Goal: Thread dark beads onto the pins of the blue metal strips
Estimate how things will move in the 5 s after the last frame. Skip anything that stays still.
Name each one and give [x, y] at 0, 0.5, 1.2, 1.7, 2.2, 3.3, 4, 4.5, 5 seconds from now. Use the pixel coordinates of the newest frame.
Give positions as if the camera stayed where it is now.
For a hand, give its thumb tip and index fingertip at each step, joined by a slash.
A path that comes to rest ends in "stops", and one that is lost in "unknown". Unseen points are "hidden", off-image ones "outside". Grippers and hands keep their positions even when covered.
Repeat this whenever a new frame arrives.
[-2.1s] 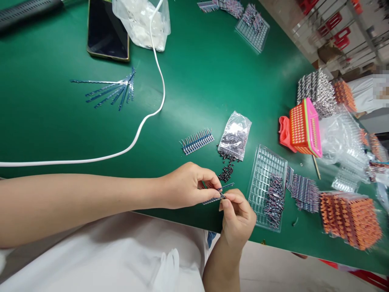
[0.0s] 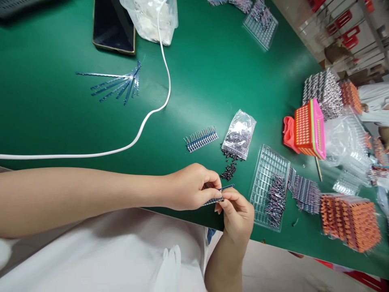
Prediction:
blue metal pin strip: [215, 198] [215, 200] [213, 201] [214, 195] [215, 198] [214, 175] stops
left hand: [221, 195]/[215, 199] [217, 196]/[212, 202] [217, 197]/[211, 204] [223, 192]/[222, 188] [223, 196]/[215, 202] [224, 172]/[218, 173] stops
right hand: [221, 200]/[221, 197] [220, 200]/[219, 199] [218, 200]/[217, 200] [224, 193]/[223, 193] [223, 198]/[221, 198] [235, 191]/[232, 186] [231, 189]/[228, 181] stops

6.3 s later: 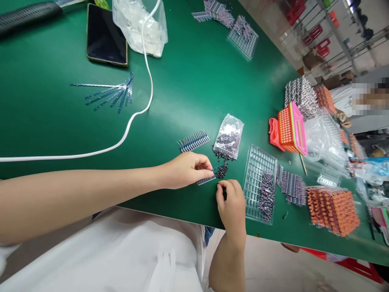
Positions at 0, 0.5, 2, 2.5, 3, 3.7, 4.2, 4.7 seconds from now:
blue metal pin strip: [207, 178] [215, 188] [219, 188] [216, 187] [215, 188] [211, 192] [209, 195] [208, 197]
left hand: [215, 175]/[210, 177] [218, 188]/[217, 188] [218, 189]/[219, 192] [220, 186]/[218, 186] [219, 186]/[217, 186] [219, 188]/[213, 189] [215, 189]/[211, 191] [215, 191]/[210, 195]
right hand: [221, 186]/[218, 186] [222, 190]/[220, 188] [226, 189]/[225, 190] [223, 191]/[222, 192] [223, 191]/[221, 192] [221, 191]/[220, 192] [220, 192]/[219, 192] [216, 195]/[216, 193]

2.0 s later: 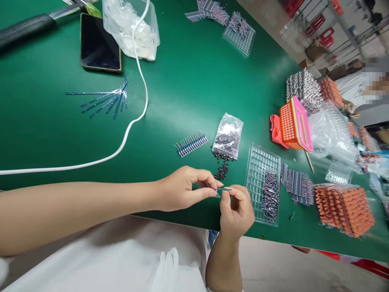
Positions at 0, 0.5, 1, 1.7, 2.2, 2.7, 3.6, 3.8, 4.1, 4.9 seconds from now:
blue metal pin strip: [218, 191] [214, 190] [213, 190] [209, 195] [208, 198] [206, 200] [204, 202] [204, 200] [205, 197] [208, 196]
left hand: [216, 192]/[217, 194] [218, 189]/[216, 189] [217, 188]/[216, 189] [216, 191]/[212, 192] [213, 192]/[209, 194] [213, 194]/[209, 199] [211, 197]/[205, 202] [211, 195]/[205, 199] [212, 192]/[207, 195] [213, 192]/[210, 197]
right hand: [226, 191]/[225, 192] [223, 193]/[221, 195] [222, 193]/[220, 195] [221, 194]/[219, 195] [219, 194]/[218, 194] [215, 198]/[215, 195] [213, 199]/[212, 198] [212, 196]/[211, 196] [214, 194]/[212, 195] [217, 195]/[216, 197]

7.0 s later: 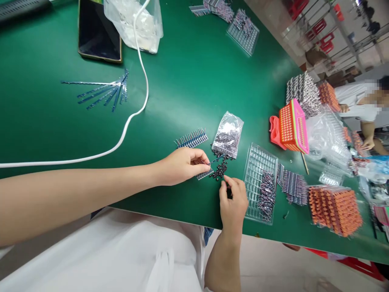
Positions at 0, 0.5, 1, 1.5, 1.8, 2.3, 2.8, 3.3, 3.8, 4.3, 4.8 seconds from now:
blue metal pin strip: [205, 173] [206, 172] [206, 173] [205, 173] [205, 173] [207, 179] [219, 190] [220, 190] [220, 192] [219, 188] [215, 187]
left hand: [213, 169]/[209, 169] [212, 168]/[208, 171] [212, 168]/[208, 171] [212, 168]/[209, 171] [212, 169]/[208, 170] [213, 175]/[210, 177] [217, 193]/[217, 193] [215, 193]/[217, 194] [216, 195]/[216, 196] [216, 191]/[217, 191] [217, 187]/[216, 186]
right hand: [225, 184]/[223, 179] [226, 186]/[223, 184] [226, 186]/[222, 182] [224, 187]/[221, 181] [223, 186]/[220, 181] [224, 185]/[220, 185] [224, 188]/[222, 188] [223, 189]/[225, 186] [222, 188]/[224, 186] [221, 188]/[222, 188] [222, 191]/[221, 192]

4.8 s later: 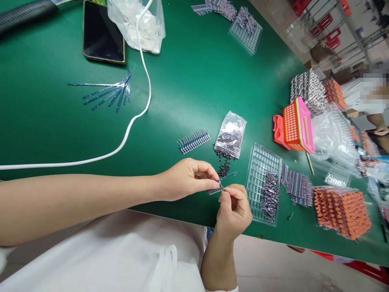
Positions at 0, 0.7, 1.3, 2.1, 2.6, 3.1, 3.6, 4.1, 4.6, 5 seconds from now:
blue metal pin strip: [218, 187] [217, 188] [211, 194] [211, 194] [211, 192] [211, 192] [211, 192] [209, 196] [208, 199] [206, 200]
left hand: [220, 187]/[218, 186] [220, 187]/[218, 186] [219, 191]/[214, 191] [217, 189]/[212, 190] [217, 187]/[213, 189] [217, 187]/[213, 188] [217, 187]/[212, 188] [218, 190]/[212, 192] [216, 193]/[210, 197] [215, 196]/[209, 199]
right hand: [225, 191]/[224, 192] [224, 191]/[224, 192] [222, 192]/[219, 193] [220, 192]/[218, 191] [220, 192]/[218, 191] [221, 191]/[219, 190] [220, 192]/[218, 191] [220, 194]/[219, 194] [216, 196]/[216, 193] [215, 198]/[215, 196]

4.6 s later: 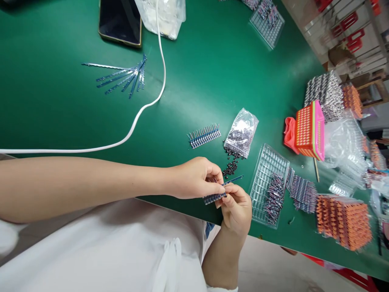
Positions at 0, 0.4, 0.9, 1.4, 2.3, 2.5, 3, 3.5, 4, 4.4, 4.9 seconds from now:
blue metal pin strip: [216, 196] [214, 197] [214, 197] [213, 197] [221, 186] [217, 191] [220, 179] [219, 171] stops
left hand: [226, 191]/[219, 194] [224, 194]/[217, 197] [223, 194]/[216, 197] [223, 194]/[216, 198] [223, 184]/[220, 187] [223, 189]/[217, 194] [228, 177]/[220, 178] [225, 169]/[219, 169] stops
right hand: [225, 195]/[224, 191] [222, 196]/[223, 194] [222, 197]/[222, 194] [221, 195]/[223, 193] [227, 189]/[227, 188] [226, 192]/[223, 192] [283, 199]/[280, 195] [251, 192]/[248, 188] [236, 182]/[231, 175] [231, 188]/[227, 182] [232, 192]/[229, 183]

